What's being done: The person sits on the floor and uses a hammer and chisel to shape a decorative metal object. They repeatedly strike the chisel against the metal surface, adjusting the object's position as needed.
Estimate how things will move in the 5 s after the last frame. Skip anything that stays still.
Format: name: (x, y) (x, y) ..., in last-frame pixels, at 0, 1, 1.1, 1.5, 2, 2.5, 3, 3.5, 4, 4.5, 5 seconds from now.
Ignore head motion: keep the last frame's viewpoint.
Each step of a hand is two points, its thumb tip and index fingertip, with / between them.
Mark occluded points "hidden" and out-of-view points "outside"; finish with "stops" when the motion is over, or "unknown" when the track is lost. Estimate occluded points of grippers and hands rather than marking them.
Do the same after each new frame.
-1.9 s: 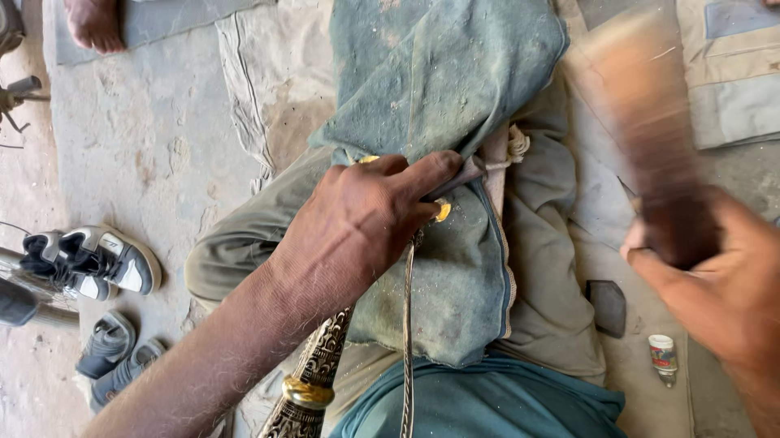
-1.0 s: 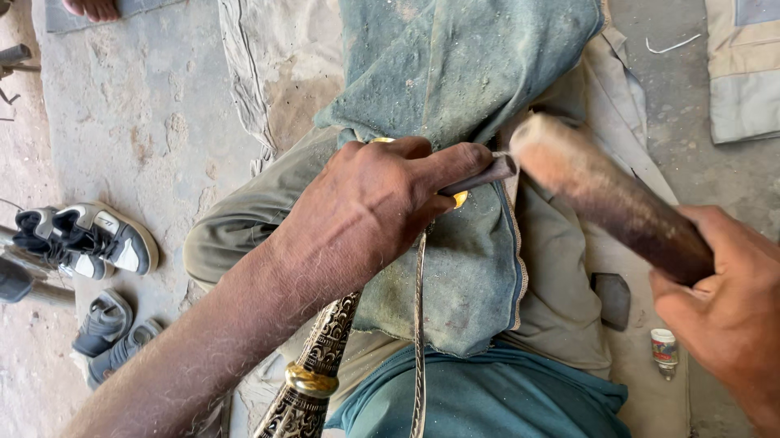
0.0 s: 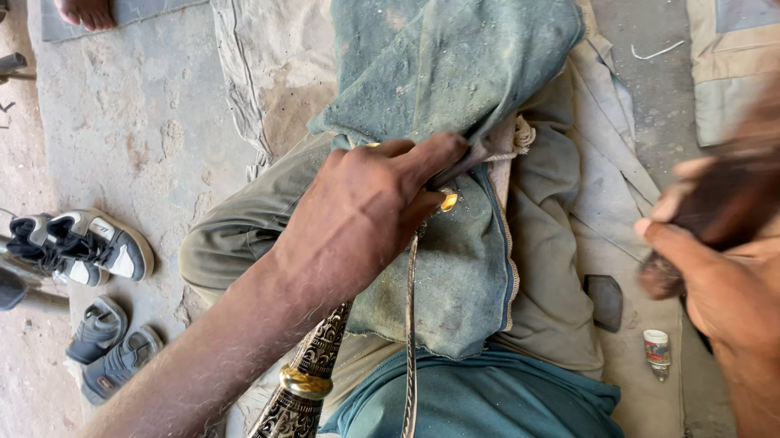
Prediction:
wooden mallet stick: (737, 183) outside (738, 155) (569, 159) (609, 180) (513, 134) (623, 155) (515, 240) (657, 260) (652, 213) (572, 213)
small metal chisel: (456, 167) (414, 140) (420, 133) (420, 165) (421, 190) (431, 180) (401, 205) (373, 225) (348, 243) (459, 183) (475, 194)
left hand: (442, 202)/(455, 151) (391, 197)/(402, 110) (407, 193)/(415, 103) (420, 200)/(430, 128) (408, 218)/(417, 176) (406, 212)/(430, 157) (396, 230)/(399, 195) (404, 259)/(400, 223) (394, 253)/(378, 237) (448, 208)/(462, 176) (461, 222)/(478, 185)
right hand: (649, 223)/(687, 171) (661, 297)/(691, 271) (694, 291)/(743, 215) (607, 221)/(621, 113) (526, 217)/(541, 206) (540, 228)/(566, 130) (536, 267)/(571, 224) (590, 295)/(601, 255) (603, 314)/(617, 291) (574, 286)/(602, 266) (571, 277)/(579, 259)

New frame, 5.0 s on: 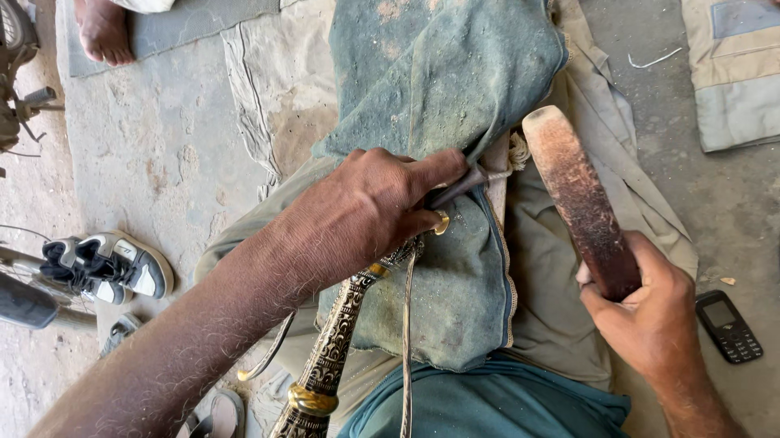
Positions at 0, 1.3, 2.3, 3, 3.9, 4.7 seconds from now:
wooden mallet stick: (585, 207) (644, 177) (704, 172) (634, 205) (622, 219) (697, 221)
right hand: (588, 284)/(597, 262) (626, 274)/(636, 241) (625, 269)/(633, 231) (593, 289)/(607, 267) (586, 306)/(598, 280) (596, 288)/(617, 251)

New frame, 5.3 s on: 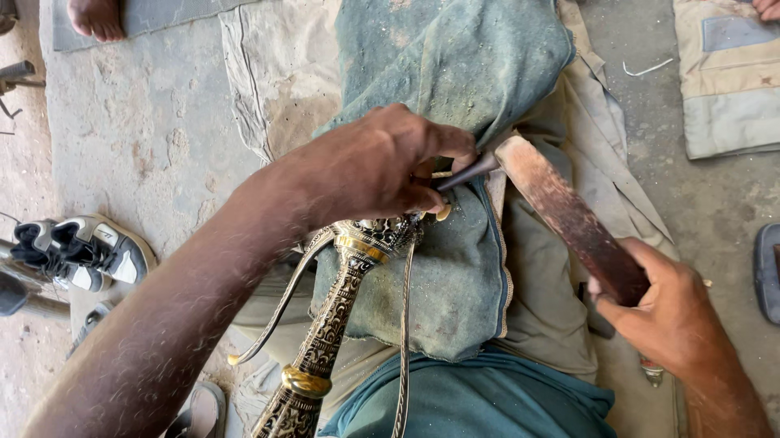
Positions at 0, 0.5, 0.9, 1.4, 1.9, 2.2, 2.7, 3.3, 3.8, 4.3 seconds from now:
wooden mallet stick: (575, 225) (600, 242) (694, 250) (653, 254) (624, 256) (610, 258) (680, 180) (710, 156) (641, 219) (659, 250)
small metal chisel: (463, 174) (441, 204) (450, 199) (458, 189) (437, 184) (421, 181) (452, 170) (470, 174) (437, 207) (370, 246)
left hand: (448, 195)/(479, 153) (432, 231)/(451, 189) (429, 231)/(460, 191) (441, 223)/(474, 173) (410, 225)/(408, 176) (419, 219)/(418, 181) (442, 204)/(456, 149) (447, 207)/(474, 156) (430, 238)/(440, 203) (389, 269)/(364, 247)
right hand: (590, 290)/(594, 259) (563, 306)/(577, 282) (596, 291)/(617, 277) (550, 260)/(568, 239) unknown

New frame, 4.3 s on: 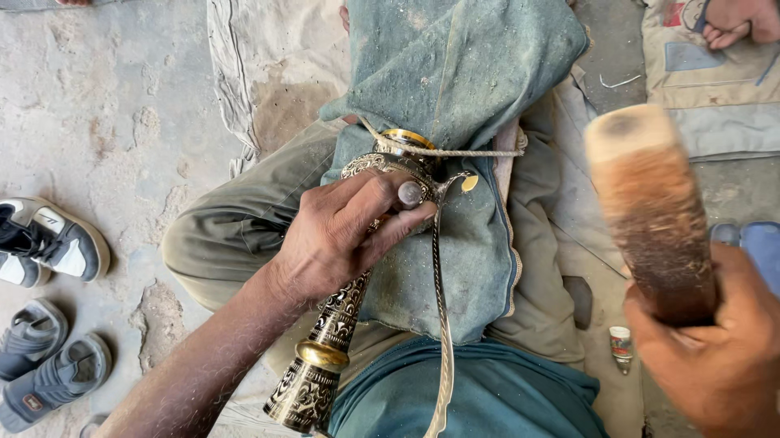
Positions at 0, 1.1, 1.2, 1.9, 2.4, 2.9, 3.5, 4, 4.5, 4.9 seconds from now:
wooden mallet stick: (656, 219) (604, 191) (568, 233) (556, 226) (570, 221) (599, 216) (521, 238) (462, 106) (690, 206) (685, 268)
small metal chisel: (406, 197) (412, 202) (412, 202) (411, 204) (414, 201) (423, 201) (394, 197) (374, 194) (418, 182) (456, 195)
left hand: (423, 222)/(401, 197) (423, 222)/(418, 200) (423, 222)/(419, 199) (418, 221)/(421, 188) (418, 221)/(418, 198) (419, 220)/(422, 193) (384, 228)/(373, 198) (392, 221)/(381, 204) (417, 221)/(424, 178) (428, 218)/(460, 181)
right hand: (639, 297)/(662, 272) (680, 283)/(683, 220) (677, 285)/(680, 220) (653, 282)/(671, 216) (668, 283)/(691, 211) (670, 280)/(690, 226) (655, 268)/(664, 209) (650, 248)/(656, 161) (610, 296)/(647, 233) (562, 331)/(589, 310)

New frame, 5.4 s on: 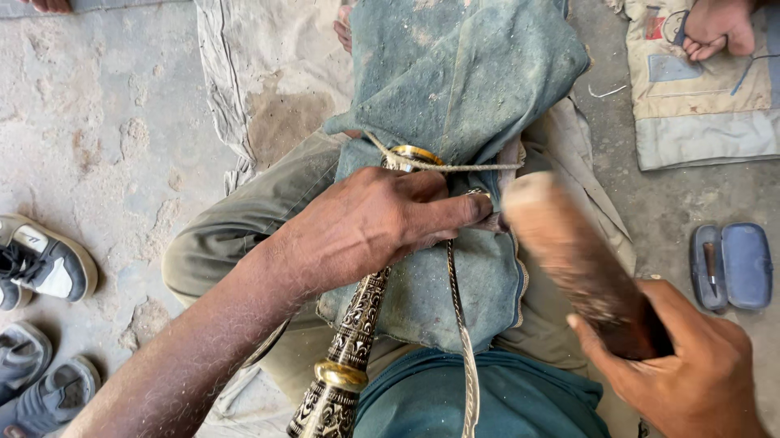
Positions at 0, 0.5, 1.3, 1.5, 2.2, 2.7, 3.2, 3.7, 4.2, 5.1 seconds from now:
wooden mallet stick: (585, 270) (559, 236) (699, 265) (626, 267) (719, 282) (668, 260) (685, 214) (636, 246) (699, 236) (697, 229)
small metal chisel: (485, 223) (480, 221) (472, 218) (473, 220) (473, 224) (458, 192) (479, 191) (482, 196) (479, 202) (480, 206)
left hand: (449, 240)/(479, 209) (451, 235)/(488, 201) (440, 232)/(493, 198) (439, 237)/(489, 197) (440, 239)/(487, 206) (446, 221)/(460, 171) (462, 221)/(479, 169) (461, 224)/(483, 172) (461, 228)/(495, 177) (445, 213)/(494, 183)
right hand: (585, 330)/(616, 297) (572, 310)/(600, 270) (632, 326)/(671, 306) (616, 327)/(644, 294) (628, 332)/(673, 310) (616, 328)/(632, 289) (659, 300)/(688, 216) (649, 301)/(684, 220) (656, 314)/(700, 254) (613, 300)/(659, 239)

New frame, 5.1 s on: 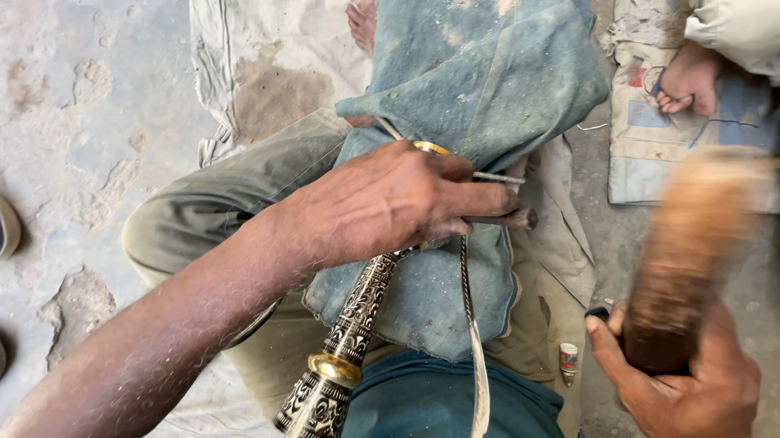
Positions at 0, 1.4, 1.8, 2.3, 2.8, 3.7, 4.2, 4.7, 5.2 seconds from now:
wooden mallet stick: (682, 268) (709, 302) (675, 286) (692, 329) (637, 372) (664, 225) (615, 190) (664, 185) (712, 190)
small metal chisel: (500, 219) (502, 221) (501, 223) (495, 229) (499, 193) (504, 138) (508, 145) stops
left hand: (463, 221)/(518, 199) (459, 224)/(515, 204) (461, 232)/(521, 203) (454, 231)/(505, 214) (242, 229)/(241, 191) (491, 173)/(516, 118) (489, 179)/(529, 123) (482, 185)/(532, 126) (477, 189)/(524, 142)
right hand: (596, 324)/(647, 272) (608, 340)/(649, 297) (584, 341)/(623, 298) (610, 346)/(647, 320) (532, 335)/(567, 320) (575, 278)/(594, 237) (617, 239)/(634, 200) (619, 250)/(639, 220) (611, 250)/(634, 216)

